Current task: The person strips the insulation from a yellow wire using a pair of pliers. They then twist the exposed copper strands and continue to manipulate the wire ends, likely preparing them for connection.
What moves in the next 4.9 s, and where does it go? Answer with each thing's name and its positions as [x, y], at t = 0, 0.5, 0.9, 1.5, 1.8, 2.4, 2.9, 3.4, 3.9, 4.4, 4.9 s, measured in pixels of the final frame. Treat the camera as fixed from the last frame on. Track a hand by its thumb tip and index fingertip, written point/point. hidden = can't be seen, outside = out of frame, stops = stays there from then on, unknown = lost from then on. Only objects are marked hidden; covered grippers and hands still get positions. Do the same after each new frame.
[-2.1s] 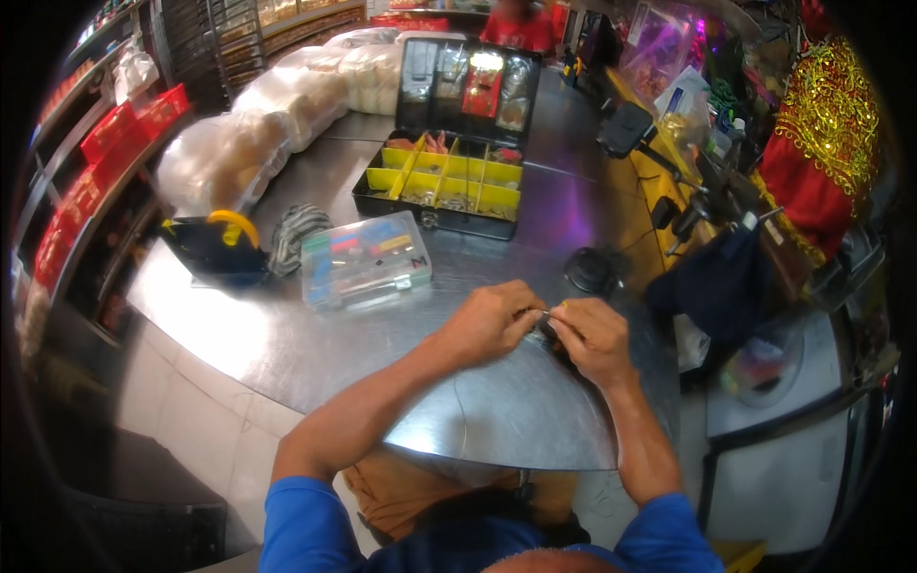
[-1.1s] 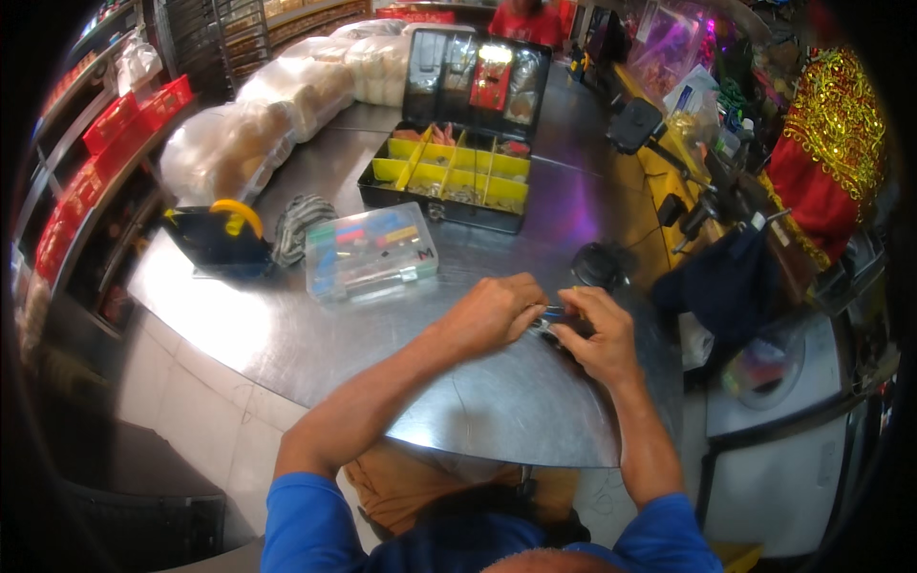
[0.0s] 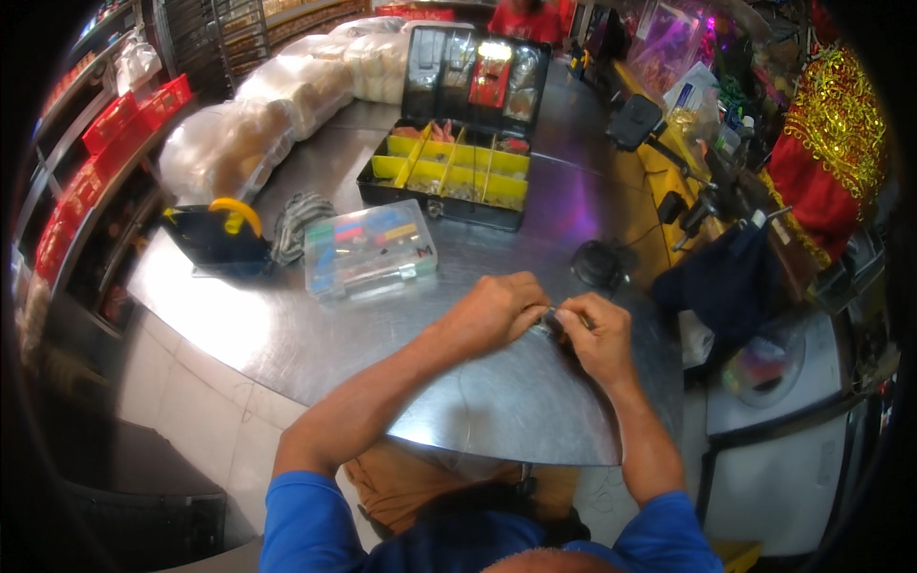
yellow heat-shrink sleeve: [585, 319] [576, 298] [575, 307] [574, 310] [572, 312] [570, 315] [566, 320] [584, 295] [583, 300] [576, 306] [570, 311]
left hand: [542, 312]/[541, 302] [543, 311]/[538, 311] [549, 316]/[548, 316] [548, 316]/[547, 316] [547, 318]/[546, 318] [543, 321]/[543, 321] [540, 323]/[541, 324] [550, 312]/[546, 311] [549, 320]/[543, 330] [535, 325]/[538, 317] [541, 324]/[539, 325]
right hand: [560, 312]/[561, 309] [577, 302]/[572, 295] [578, 313]/[573, 303] [577, 314]/[572, 306] [577, 315]/[573, 307] [573, 318]/[570, 313] [567, 323]/[564, 317] [586, 301]/[575, 292] [560, 323]/[566, 308] [558, 316]/[559, 326] [549, 325]/[556, 319]

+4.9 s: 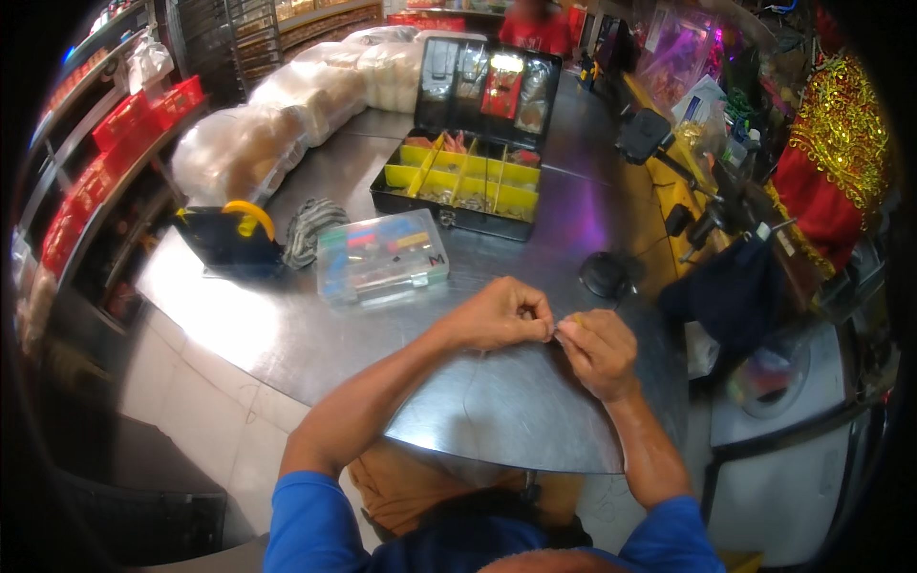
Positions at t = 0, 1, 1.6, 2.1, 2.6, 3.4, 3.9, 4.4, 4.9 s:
yellow heat-shrink sleeve: [579, 319] [577, 310] [582, 301] [577, 317] stops
left hand: [550, 331]/[548, 332] [544, 328]/[542, 323] [551, 308]/[550, 301] [557, 314]/[558, 308] [560, 316]/[561, 314] stops
right hand: [557, 332]/[565, 327] [564, 328]/[567, 323] [583, 308]/[575, 300] [583, 318]/[578, 311] [585, 319]/[579, 311] [584, 319]/[578, 314] stops

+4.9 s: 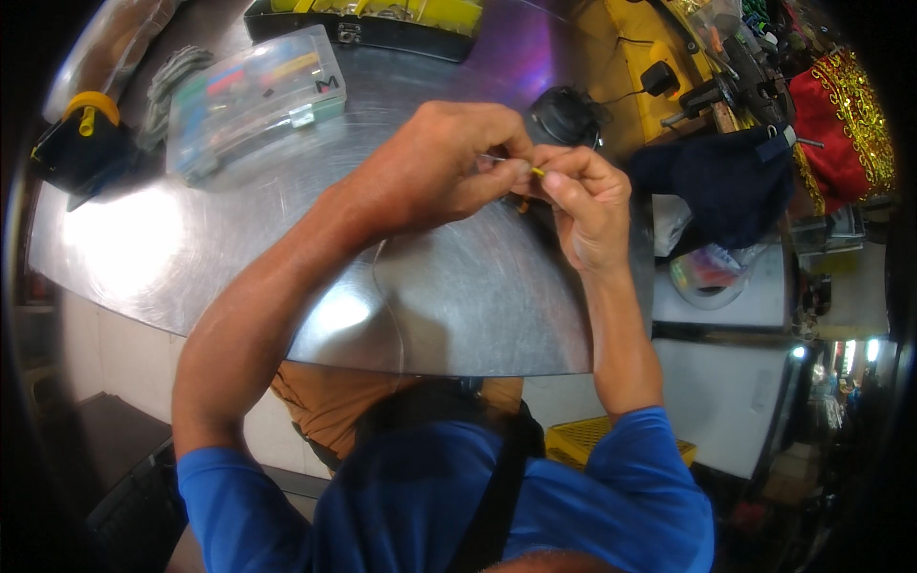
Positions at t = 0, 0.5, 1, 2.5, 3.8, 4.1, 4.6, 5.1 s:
thin grey-white wire: [375, 258] [377, 255] [379, 251] [403, 233] [398, 236] [392, 245] stops
yellow heat-shrink sleeve: [537, 172] [535, 170] [529, 166] [530, 154] [520, 165] [497, 165] [478, 160] [462, 147]
left hand: [517, 169]/[517, 164] [513, 170]/[517, 163] [508, 164]/[523, 156] [466, 148]/[476, 125] [465, 170]/[469, 147] [505, 180]/[504, 152] [508, 163]/[504, 143] [495, 152]/[486, 149]
right hand: [547, 173]/[543, 170] [542, 175]/[541, 164] [537, 168]/[529, 157] [533, 159]/[532, 158] [524, 180]/[523, 167] [514, 175]/[509, 165] [527, 159]/[518, 149] [545, 164]/[543, 144]

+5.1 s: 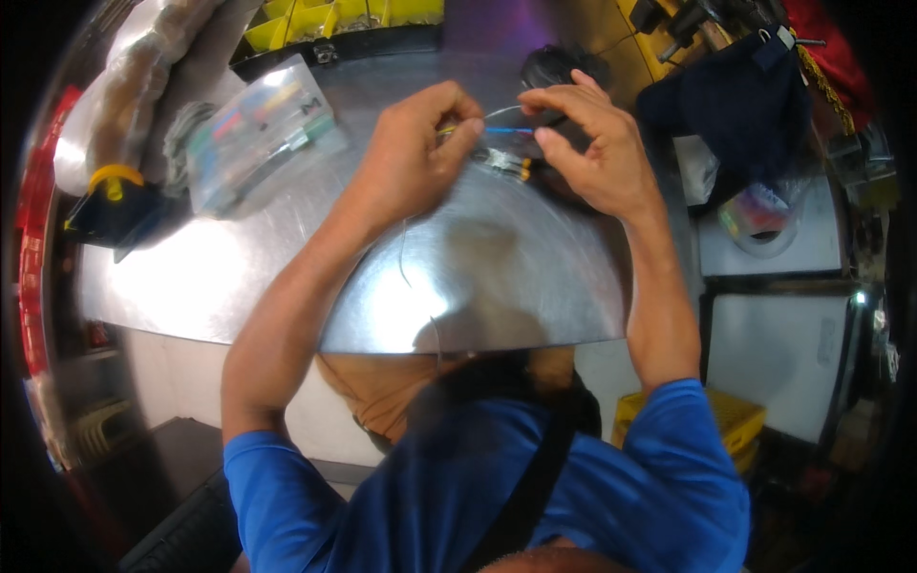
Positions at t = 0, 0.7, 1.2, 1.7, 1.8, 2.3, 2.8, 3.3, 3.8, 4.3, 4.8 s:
thin grey-white wire: [403, 238] [389, 234] [395, 236] [395, 229] [381, 222] [367, 236] [402, 249] [413, 246] stops
yellow heat-shrink sleeve: [447, 130] [457, 136] [455, 134] [454, 132] [454, 132] [473, 128] hidden hidden hidden hidden hidden
black cable with blue and red leads: [533, 132] [517, 140] [511, 151] [512, 138] [515, 137] [513, 133] [511, 137] [507, 151] stops
left hand: [480, 127]/[472, 126] [480, 145]/[482, 133] [477, 150]/[477, 138] [472, 149]/[476, 116] [458, 148]/[464, 108] [456, 132]/[456, 120] [483, 143]/[486, 129] [482, 150]/[485, 137] [474, 152]/[478, 141] [485, 162]/[489, 143] [485, 151]/[484, 141]
right hand: [532, 127]/[525, 107] [516, 144]/[520, 134] [512, 160]/[515, 146] [516, 140]/[518, 136] [521, 138]/[523, 136] [517, 134]/[519, 135] [514, 138]/[516, 135] [511, 155]/[509, 142] [510, 158]/[506, 146] [516, 160]/[513, 153] [513, 158]/[511, 146]

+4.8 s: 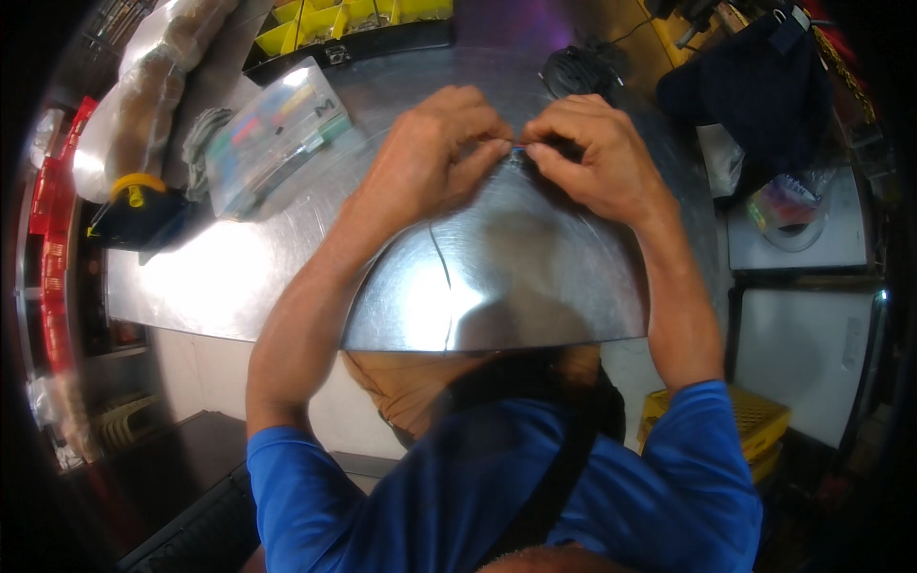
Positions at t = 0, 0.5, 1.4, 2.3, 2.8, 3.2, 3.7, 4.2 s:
thin grey-white wire: [434, 241] [415, 253] [394, 246] [395, 258] [407, 257] [409, 262] [409, 259] [405, 253]
black cable with blue and red leads: [523, 146] [546, 147] [539, 147] [527, 145] [531, 141] [536, 128] [530, 138] [517, 127]
left hand: [503, 146]/[501, 136] [508, 143]/[502, 135] [513, 143]/[502, 149] [522, 139]/[508, 151] [523, 132]/[510, 127] [510, 122]/[505, 115] [507, 125]/[506, 113] [501, 122]/[493, 118]
right hand: [532, 152]/[529, 140] [532, 151]/[540, 148] [535, 148]/[531, 132] [535, 140]/[530, 121] [534, 117]/[535, 116] [535, 99]/[530, 99] [524, 108]/[526, 118] [523, 122]/[519, 104]

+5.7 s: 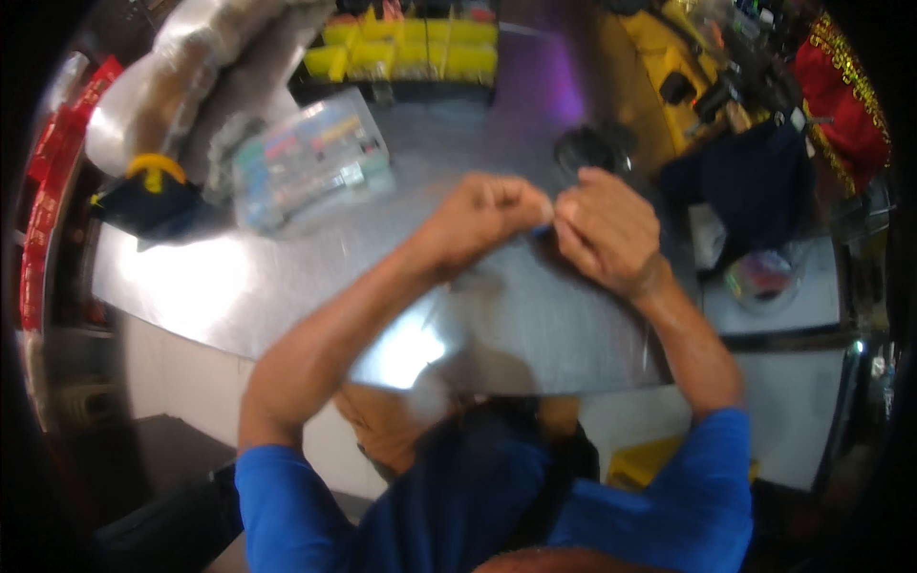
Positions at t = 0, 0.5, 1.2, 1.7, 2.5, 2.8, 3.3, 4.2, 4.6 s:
thin grey-white wire: hidden [424, 330] [427, 317] [434, 294] [436, 316] [442, 308] [442, 309] [445, 304] [437, 321]
yellow heat-shrink sleeve: hidden hidden [509, 209] [506, 198] [527, 211] [515, 206] [517, 209] [531, 217] [538, 221]
black cable with blue and red leads: [543, 228] [556, 219] [554, 209] [552, 201] [567, 219] [564, 207] hidden hidden [569, 234]
left hand: [547, 209]/[547, 220] [542, 201]/[544, 196] [543, 204]/[535, 202] [541, 195]/[527, 190] [548, 208]/[544, 201] [549, 202]/[542, 196] [551, 204]/[541, 200] [565, 220]/[551, 226] [557, 225]/[554, 217]
right hand: [557, 217]/[565, 209] [560, 193]/[567, 196] [558, 206]/[564, 199] [560, 198]/[563, 186] [566, 209]/[569, 212] [570, 206]/[576, 195] [568, 201]/[574, 194] [570, 225]/[577, 215] [576, 219]/[577, 218]

